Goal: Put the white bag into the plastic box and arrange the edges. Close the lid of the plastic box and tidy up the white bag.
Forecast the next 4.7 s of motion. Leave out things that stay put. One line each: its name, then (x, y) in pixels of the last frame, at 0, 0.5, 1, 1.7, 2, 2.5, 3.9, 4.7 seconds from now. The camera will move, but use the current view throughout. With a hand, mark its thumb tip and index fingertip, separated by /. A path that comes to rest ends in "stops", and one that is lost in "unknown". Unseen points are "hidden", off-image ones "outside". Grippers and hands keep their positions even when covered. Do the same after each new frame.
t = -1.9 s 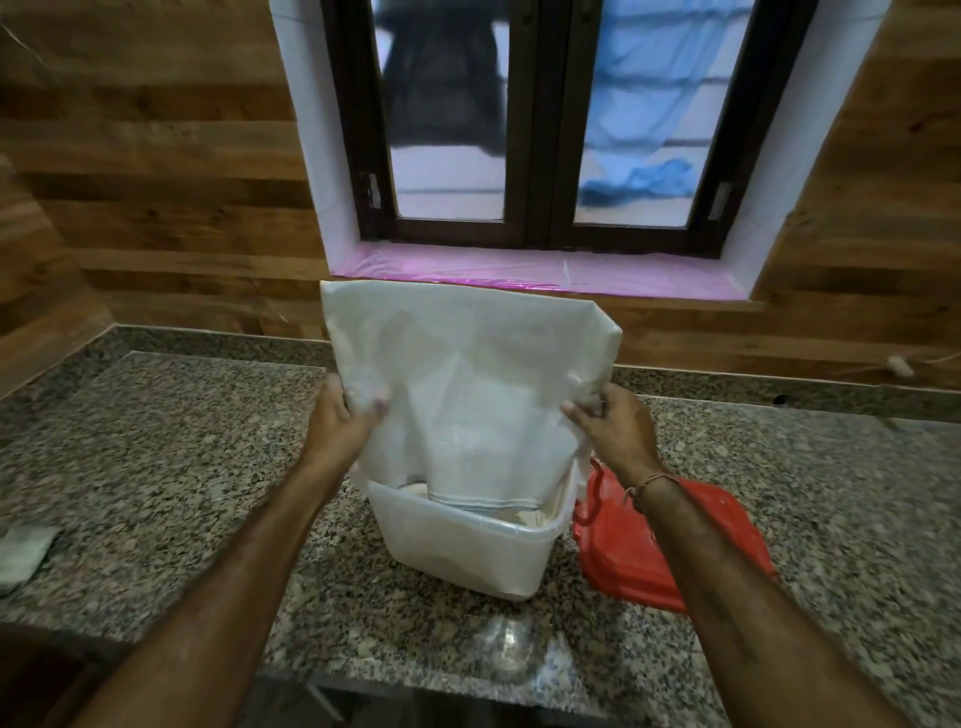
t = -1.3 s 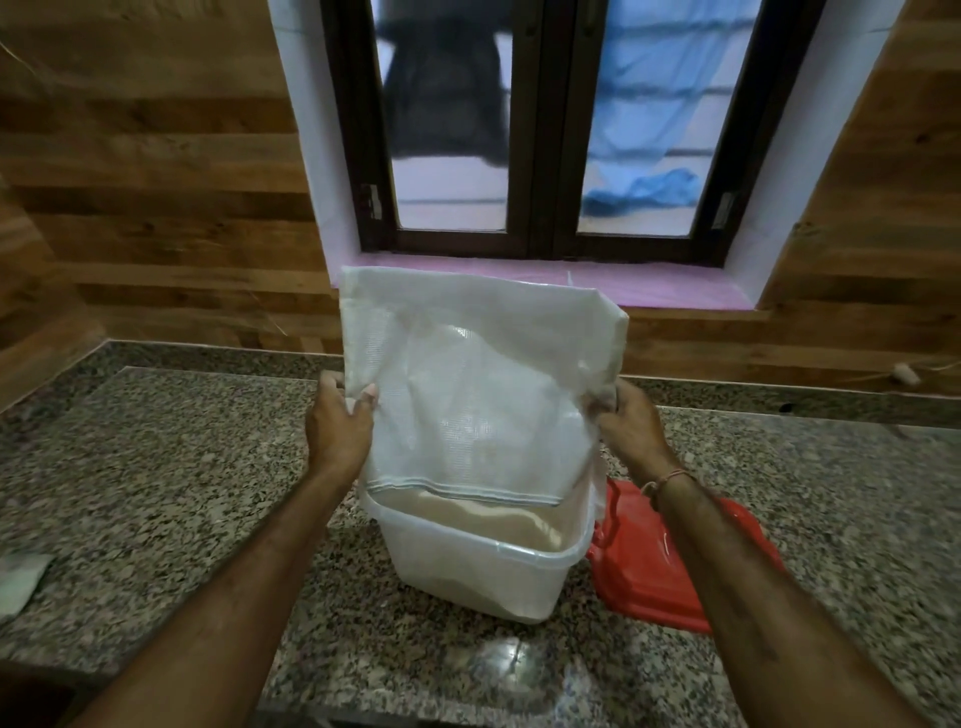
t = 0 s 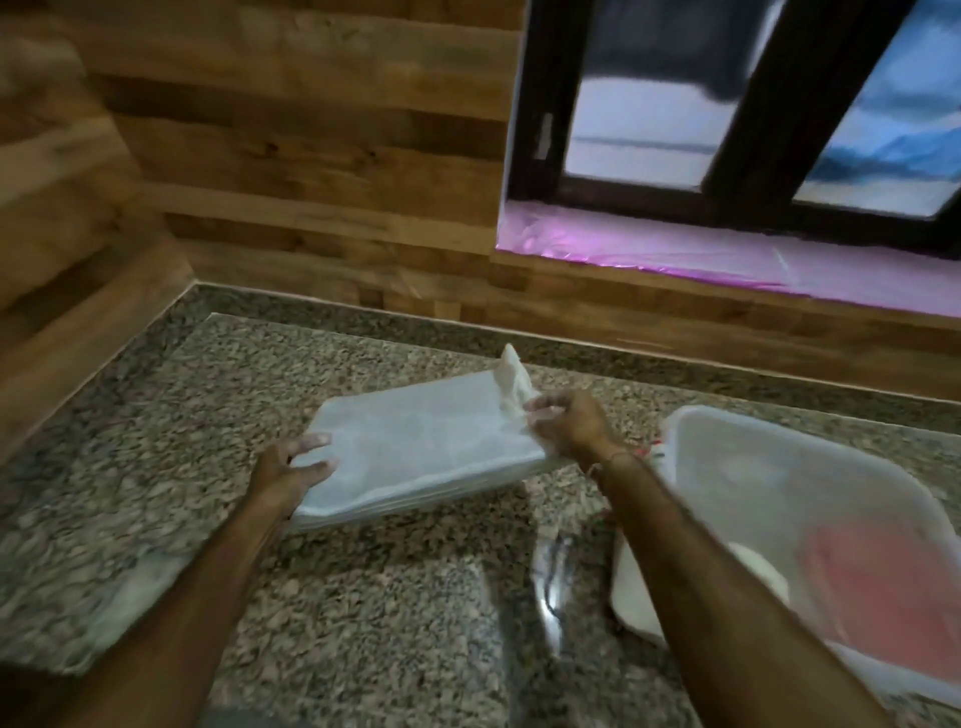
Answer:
white woven bag: (420, 446) (403, 496) (412, 500) stops
red plastic lid: (886, 593) (886, 593) (886, 593) (886, 593) (886, 593) (878, 598) (781, 511) (801, 523)
left hand: (338, 463)/(331, 445) (322, 545)/(304, 513) (455, 439)/(422, 392) outside outside outside (762, 476)/(666, 437) (734, 481)/(643, 468)
right hand: (530, 432)/(529, 416) (520, 503)/(517, 490) (541, 411)/(569, 369) outside outside outside (958, 537)/(949, 504) (935, 523)/(948, 530)

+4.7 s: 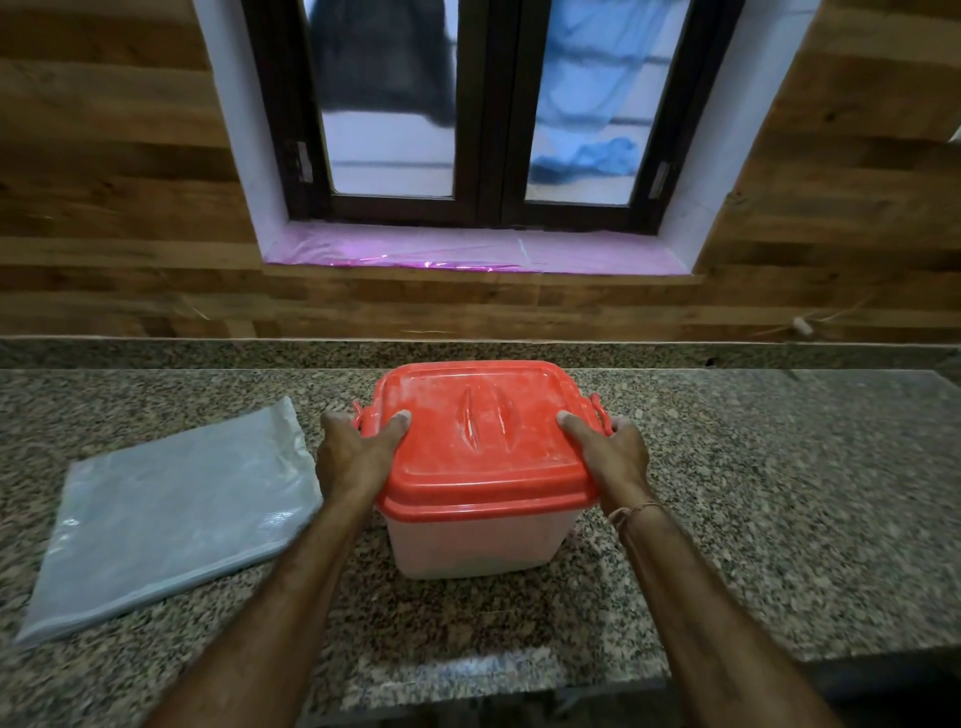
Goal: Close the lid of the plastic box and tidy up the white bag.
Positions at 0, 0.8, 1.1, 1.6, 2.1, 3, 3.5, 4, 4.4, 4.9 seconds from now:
white woven bag: (173, 518) (173, 518) (173, 518) (173, 518) (173, 518) (210, 490) (217, 516) (197, 444) (173, 461) (212, 532)
translucent plastic box: (480, 537) (480, 537) (483, 509) (478, 397) (476, 393) (476, 379) stops
red plastic lid: (483, 435) (483, 434) (483, 415) (478, 323) (477, 314) (462, 308) stops
left hand: (407, 408)/(353, 417) (405, 410)/(360, 394) (413, 388)/(382, 386) (430, 298)/(411, 315) (421, 298)/(404, 317) (139, 568)/(109, 547) (169, 484)/(156, 487) (127, 430)/(138, 439) (105, 470)/(105, 519) (128, 518)/(119, 530)
right hand: (559, 411)/(593, 420) (567, 409)/(584, 394) (558, 391)/(571, 388) (534, 307)/(541, 314) (555, 299)/(541, 315) (330, 469)/(332, 476) (315, 505)/(307, 520) (297, 415)/(296, 438) (280, 456)/(284, 476) (318, 520)/(326, 534)

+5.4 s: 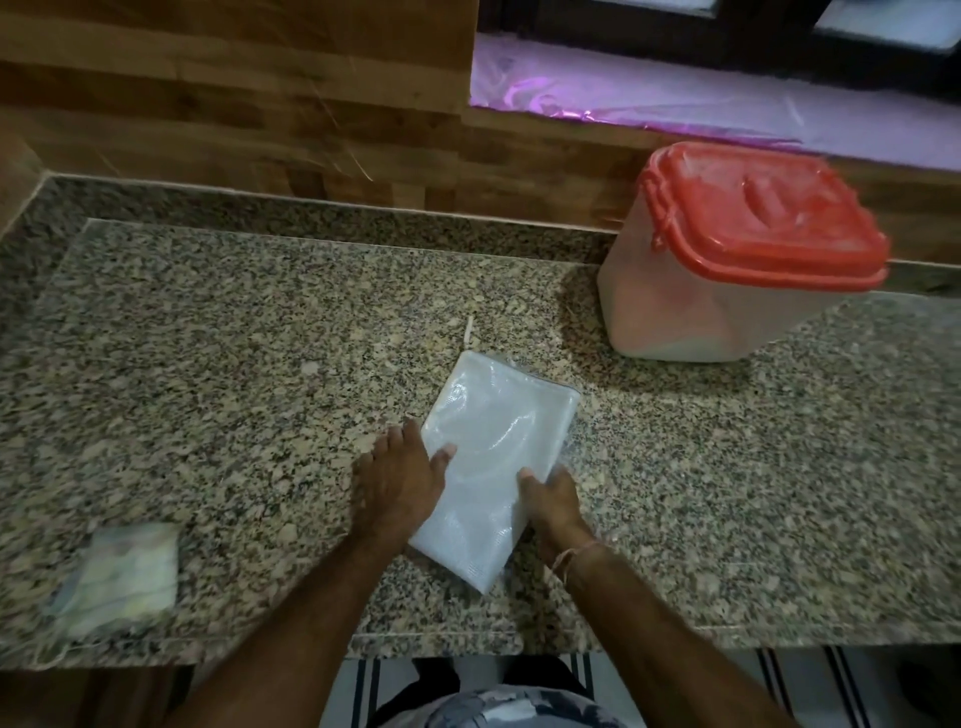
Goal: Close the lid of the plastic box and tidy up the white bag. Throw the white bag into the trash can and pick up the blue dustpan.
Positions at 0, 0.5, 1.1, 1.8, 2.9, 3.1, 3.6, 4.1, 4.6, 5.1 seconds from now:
white woven bag: (490, 465) (482, 466) (455, 368) (447, 470) (471, 502) (475, 492) outside outside outside outside
left hand: (446, 444)/(414, 429) (454, 462)/(441, 452) (413, 343)/(410, 346) (404, 461)/(372, 456) (434, 473)/(423, 481) (433, 490)/(432, 491) outside outside outside outside
right hand: (519, 470)/(518, 467) (532, 454)/(522, 452) (526, 350)/(510, 359) (502, 492)/(520, 479) (525, 459)/(526, 491) (533, 453)/(523, 470) (357, 718)/(354, 673) outside outside outside

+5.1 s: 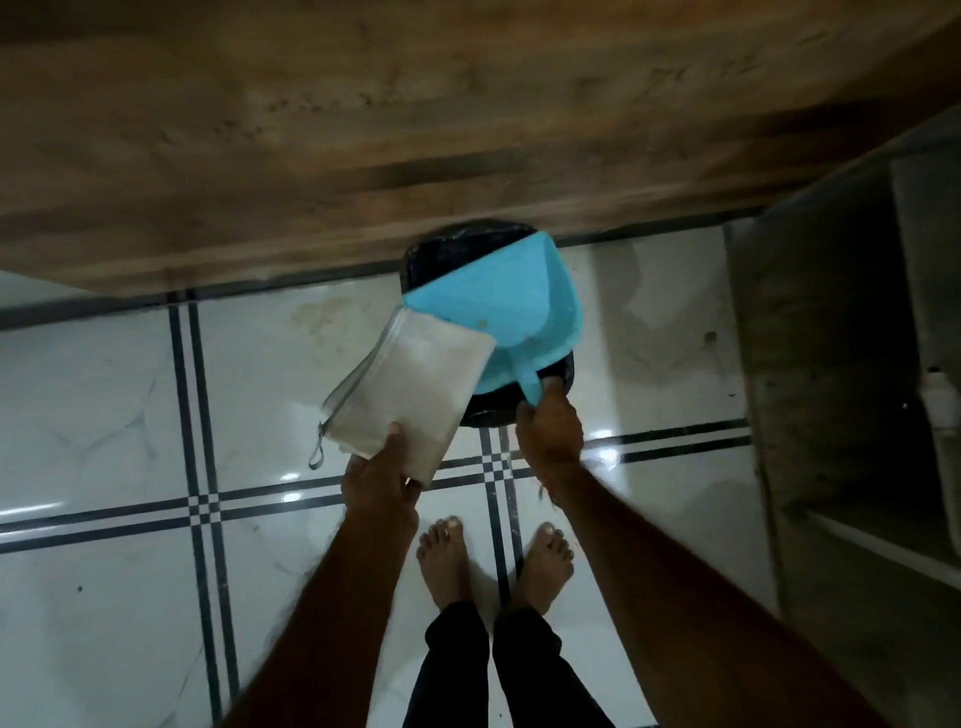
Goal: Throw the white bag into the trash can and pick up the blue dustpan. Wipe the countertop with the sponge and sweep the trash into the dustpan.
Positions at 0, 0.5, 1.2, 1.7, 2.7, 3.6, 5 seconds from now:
white woven bag: (410, 390) (484, 332) (484, 332) hidden hidden hidden hidden
blue dustpan: (503, 312) (702, 390) outside hidden hidden outside outside
left hand: (404, 427)/(389, 428) (478, 389)/(474, 388) unknown
right hand: (521, 403)/(537, 392) (670, 495)/(689, 497) outside unknown

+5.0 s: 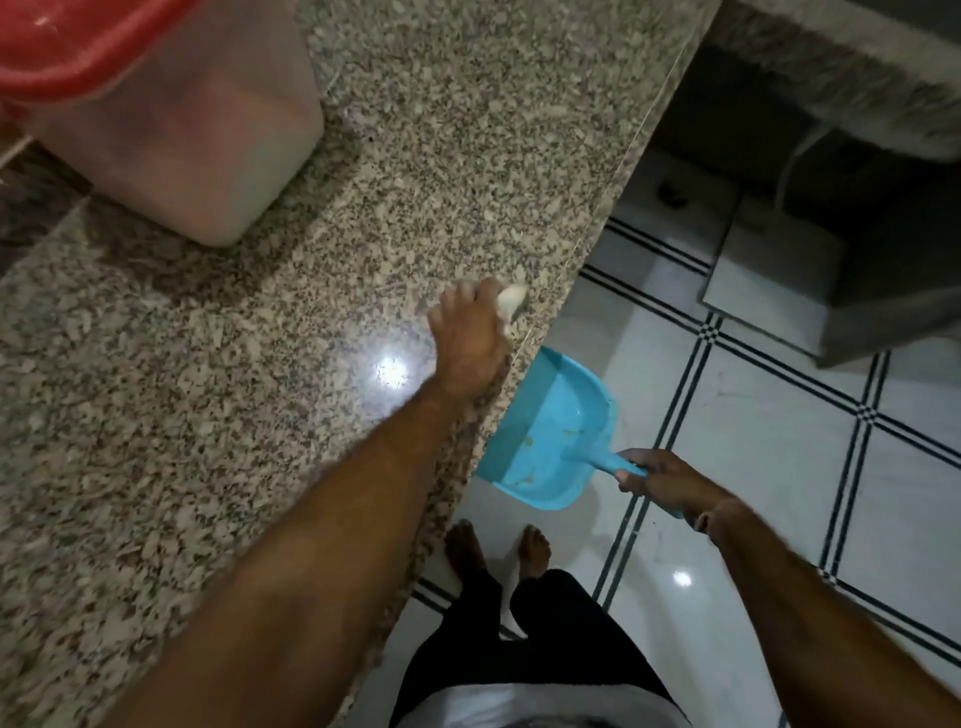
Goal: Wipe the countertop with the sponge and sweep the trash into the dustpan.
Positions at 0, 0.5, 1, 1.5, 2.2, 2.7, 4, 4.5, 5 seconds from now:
blue dustpan: (550, 429) (577, 371) (605, 311) (605, 299) (549, 417) (538, 452) (537, 458) (540, 455) (544, 450)
pale sponge cloth: (509, 303) (508, 233) (525, 178) (540, 128) (485, 414) (393, 409) (475, 394) (502, 399) (518, 412)
left hand: (507, 324)/(503, 299) (508, 252)/(486, 231) unknown
right hand: (618, 474)/(612, 475) (644, 408)/(636, 409) (668, 340)/(660, 340) (668, 327)/(662, 324) (618, 457)/(609, 457) (620, 494)/(612, 495) (609, 440)/(601, 441) (597, 442)/(587, 442) (596, 444)/(581, 442)

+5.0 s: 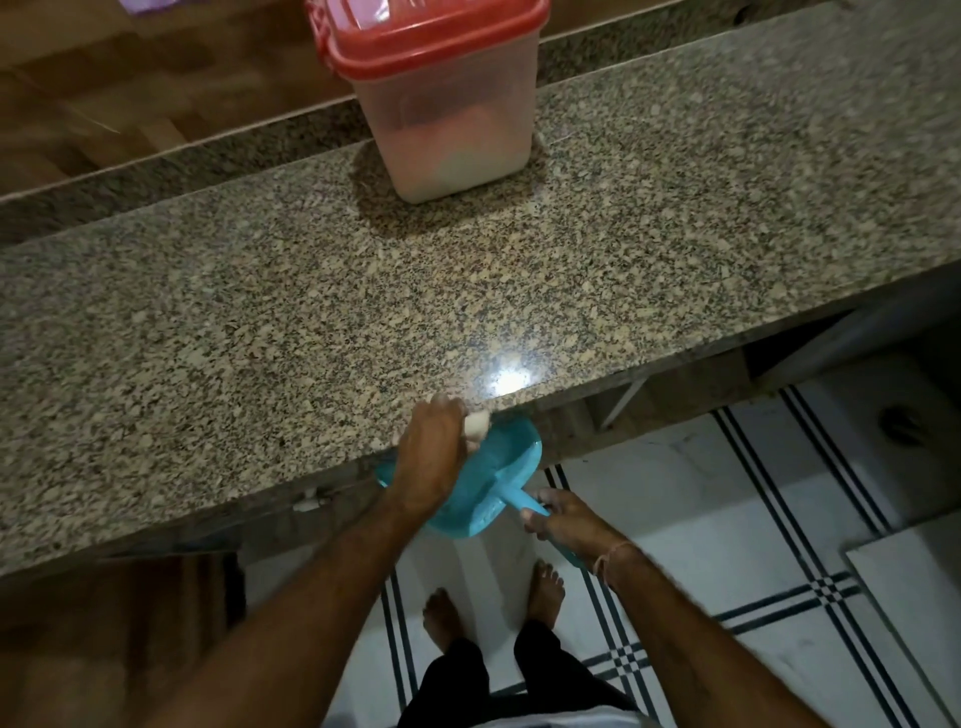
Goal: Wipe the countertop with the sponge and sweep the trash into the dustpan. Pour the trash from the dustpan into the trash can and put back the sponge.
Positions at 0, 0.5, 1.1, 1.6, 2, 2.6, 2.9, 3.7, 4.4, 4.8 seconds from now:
blue dustpan: (483, 480) (477, 477) (489, 478) (470, 492) (403, 549) outside outside outside outside outside
pale sponge cloth: (475, 428) (470, 412) (456, 438) (460, 405) (347, 549) outside outside outside outside outside
left hand: (467, 438)/(468, 423) (457, 429)/(467, 394) (451, 444)/(448, 431) (464, 418)/(455, 398) (358, 548)/(352, 549) outside outside outside outside outside
right hand: (522, 512)/(519, 504) (530, 512)/(529, 507) (529, 516)/(526, 509) (516, 529)/(513, 526) (455, 587)/(457, 581) outside outside outside outside outside

